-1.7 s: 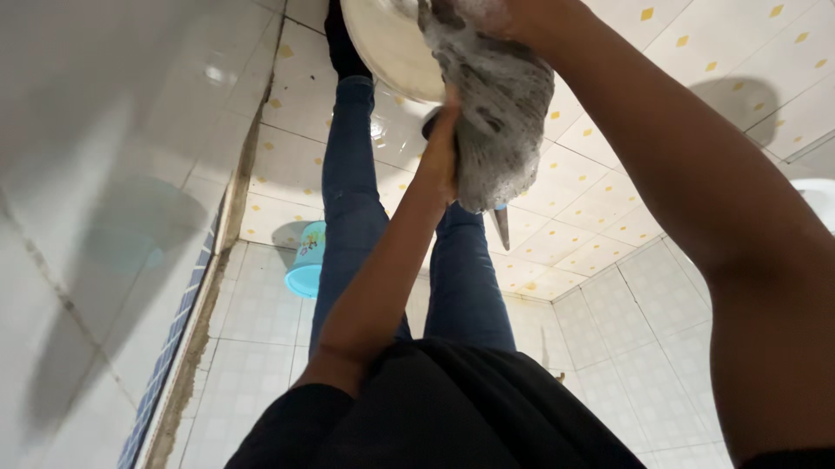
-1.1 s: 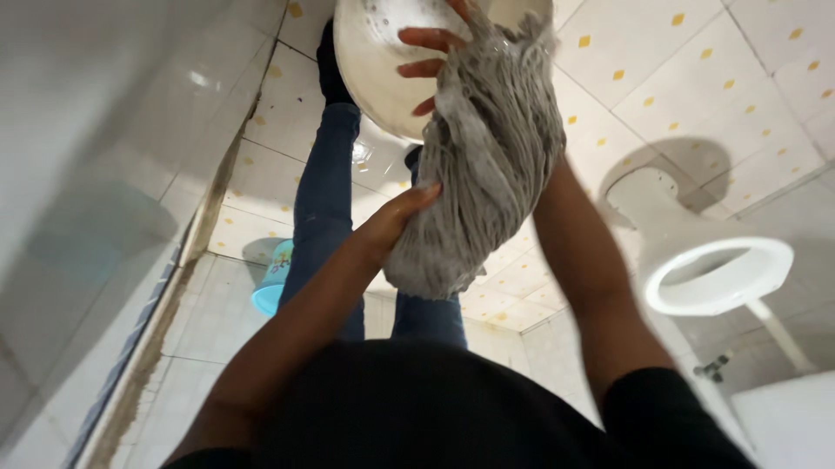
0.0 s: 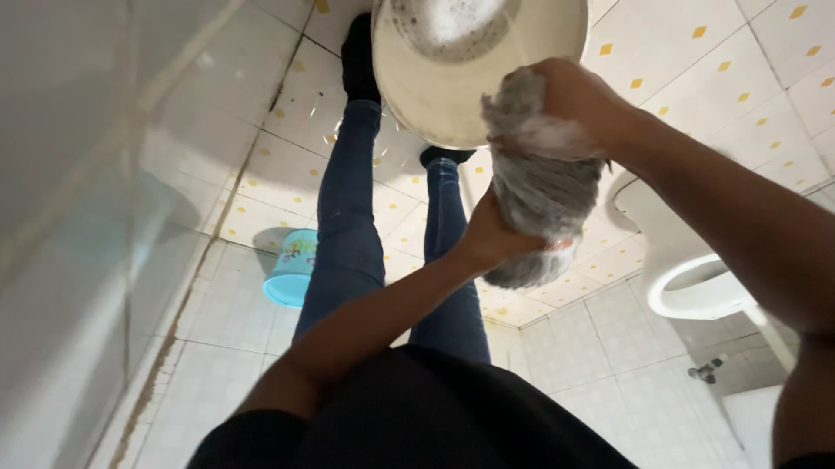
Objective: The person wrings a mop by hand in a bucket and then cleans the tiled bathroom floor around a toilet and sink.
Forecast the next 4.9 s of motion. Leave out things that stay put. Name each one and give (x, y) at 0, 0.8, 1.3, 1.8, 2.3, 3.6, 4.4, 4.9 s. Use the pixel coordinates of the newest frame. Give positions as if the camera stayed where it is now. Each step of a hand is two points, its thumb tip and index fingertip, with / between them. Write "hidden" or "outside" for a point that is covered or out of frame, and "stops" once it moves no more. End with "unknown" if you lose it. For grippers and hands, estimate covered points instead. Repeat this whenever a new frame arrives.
grey string mop with dark handle and blue connector: (541, 185) (495, 150) (490, 168) (482, 170) (491, 162) (518, 162) (483, 136) (475, 127)
left hand: (554, 242)/(518, 163) (507, 97)/(474, 84) (493, 96)/(470, 99) (485, 98)/(452, 94) (502, 168)/(467, 133) (502, 227)/(489, 180) (515, 159)/(470, 127) (505, 130)/(458, 123)

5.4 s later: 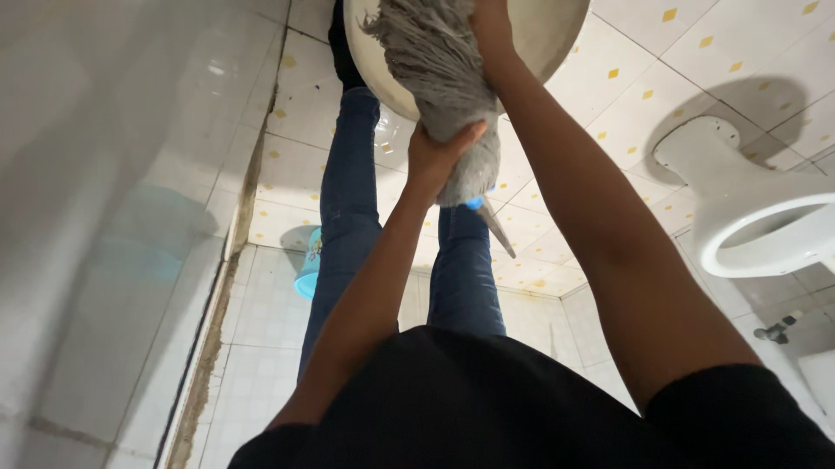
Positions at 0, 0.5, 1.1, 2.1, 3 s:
grey string mop with dark handle and blue connector: (459, 115) (436, 142) (428, 262) (536, 365) outside
left hand: (482, 128)/(444, 109) (438, 161)/(420, 132) (418, 230)/(404, 197) (477, 323)/(515, 284) (662, 312)/(606, 253)
right hand: (444, 17)/(455, 12) (513, 15)/(523, 7) (521, 252)/(534, 257) (568, 368)/(562, 346) outside

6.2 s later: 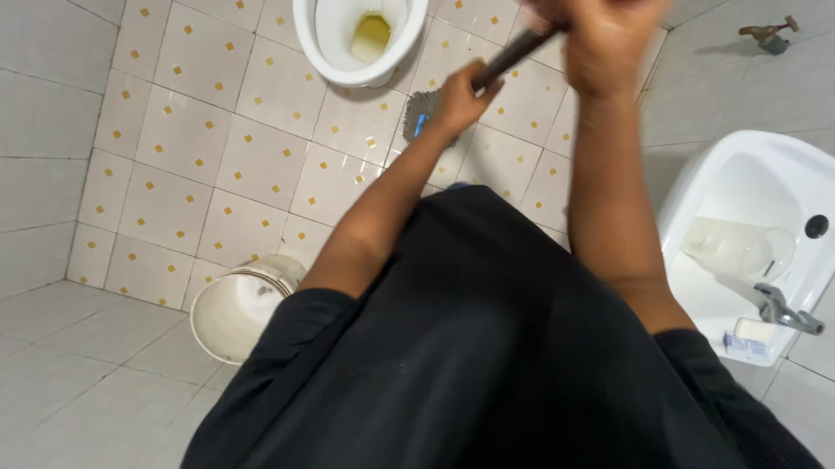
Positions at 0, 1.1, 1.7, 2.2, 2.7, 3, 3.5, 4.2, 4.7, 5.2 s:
grey string mop with dark handle and blue connector: (493, 70) (384, 131) (406, 108) (457, 79) (489, 96) (496, 103) (541, 87) (589, 57) (595, 82) (560, 66)
left hand: (503, 83)/(487, 83) (360, 157)/(352, 157) (390, 115)/(382, 126) (456, 91)/(443, 95) (484, 114)/(467, 116) (481, 119)/(468, 123) (507, 108)/(501, 109) (546, 82)/(536, 85) (555, 120)/(536, 118) (507, 98)/(508, 76)
right hand: outside (454, 57)/(466, 65) (474, 40)/(491, 39) (563, 28)/(565, 48) outside/(655, 26) outside/(666, 26) outside/(741, 9) outside outside outside

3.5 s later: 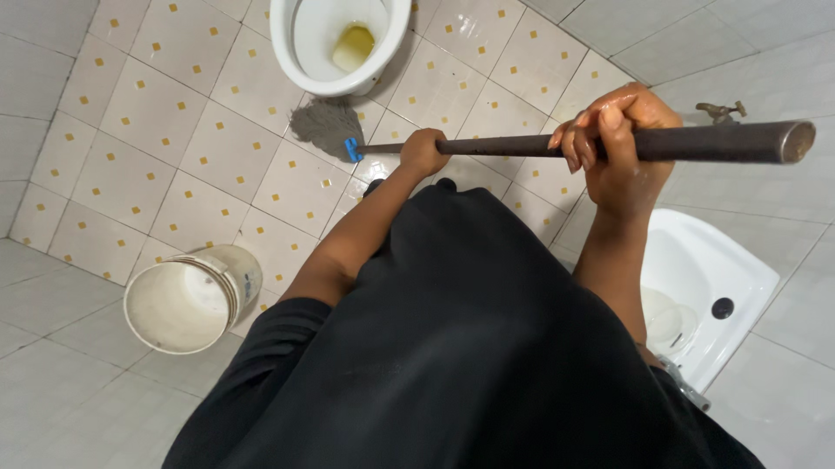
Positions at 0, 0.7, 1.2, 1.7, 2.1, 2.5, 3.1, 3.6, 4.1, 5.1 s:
grey string mop with dark handle and blue connector: (459, 146) (506, 125) (509, 150) (473, 131) (434, 127) (405, 139) (407, 136) (397, 140) (393, 139) (403, 144)
left hand: (450, 151)/(444, 150) (488, 132)/(480, 133) (492, 170)/(476, 165) (447, 142)/(452, 121) (414, 133)/(413, 116) (384, 148)/(380, 134) (401, 147)/(396, 144) (387, 150)/(387, 138) (382, 150)/(383, 134) (398, 152)/(394, 140)
right hand: (610, 105)/(590, 129) (657, 107)/(651, 125) (721, 89)/(677, 114) (613, 86)/(580, 105) (561, 86)/(547, 114) (501, 106)/(497, 129) (509, 65)/(498, 93) (498, 74)/(487, 98) (488, 72)/(479, 97) (516, 83)/(504, 104)

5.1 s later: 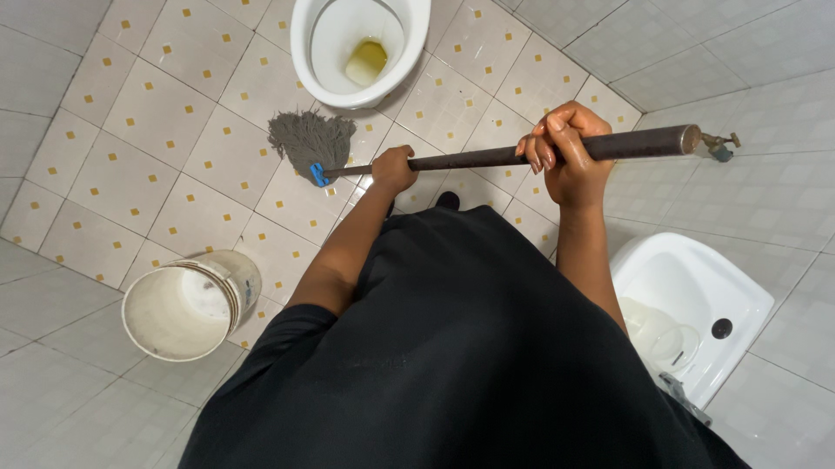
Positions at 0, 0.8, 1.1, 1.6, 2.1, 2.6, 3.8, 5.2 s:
grey string mop with dark handle and blue connector: (428, 163) (428, 167) (426, 169) (434, 170) (420, 172) (421, 169) (385, 154) (317, 140)
left hand: (414, 167)/(410, 156) (415, 168)/(412, 157) (416, 166)/(413, 162) (432, 172)/(419, 171) (427, 176)/(416, 170) (431, 167)/(419, 165) (406, 157)/(394, 158) (346, 135)/(341, 149)
right hand: (557, 115)/(544, 134) (553, 122)/(541, 140) (552, 123)/(537, 143) (571, 115)/(549, 137) (526, 110)/(509, 129) (500, 116)/(486, 124) (418, 101)/(403, 111) (290, 78)/(280, 97)

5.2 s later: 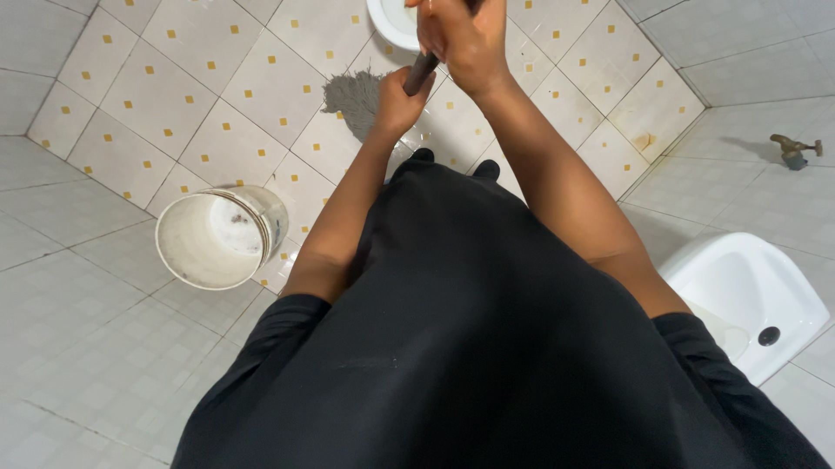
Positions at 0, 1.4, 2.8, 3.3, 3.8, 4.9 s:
grey string mop with dark handle and blue connector: (419, 73) (424, 92) (464, 85) (457, 104) (531, 118) (670, 167)
left hand: (433, 75)/(422, 90) (435, 88)/(429, 97) (470, 80)/(457, 83) (452, 105)/(450, 102) (515, 110)/(521, 99) (631, 178)/(621, 169)
right hand: outside/(418, 11) (521, 42)/(415, 42) (672, 42)/(539, 20) (618, 66)/(491, 39) (745, 153)/(617, 77) outside

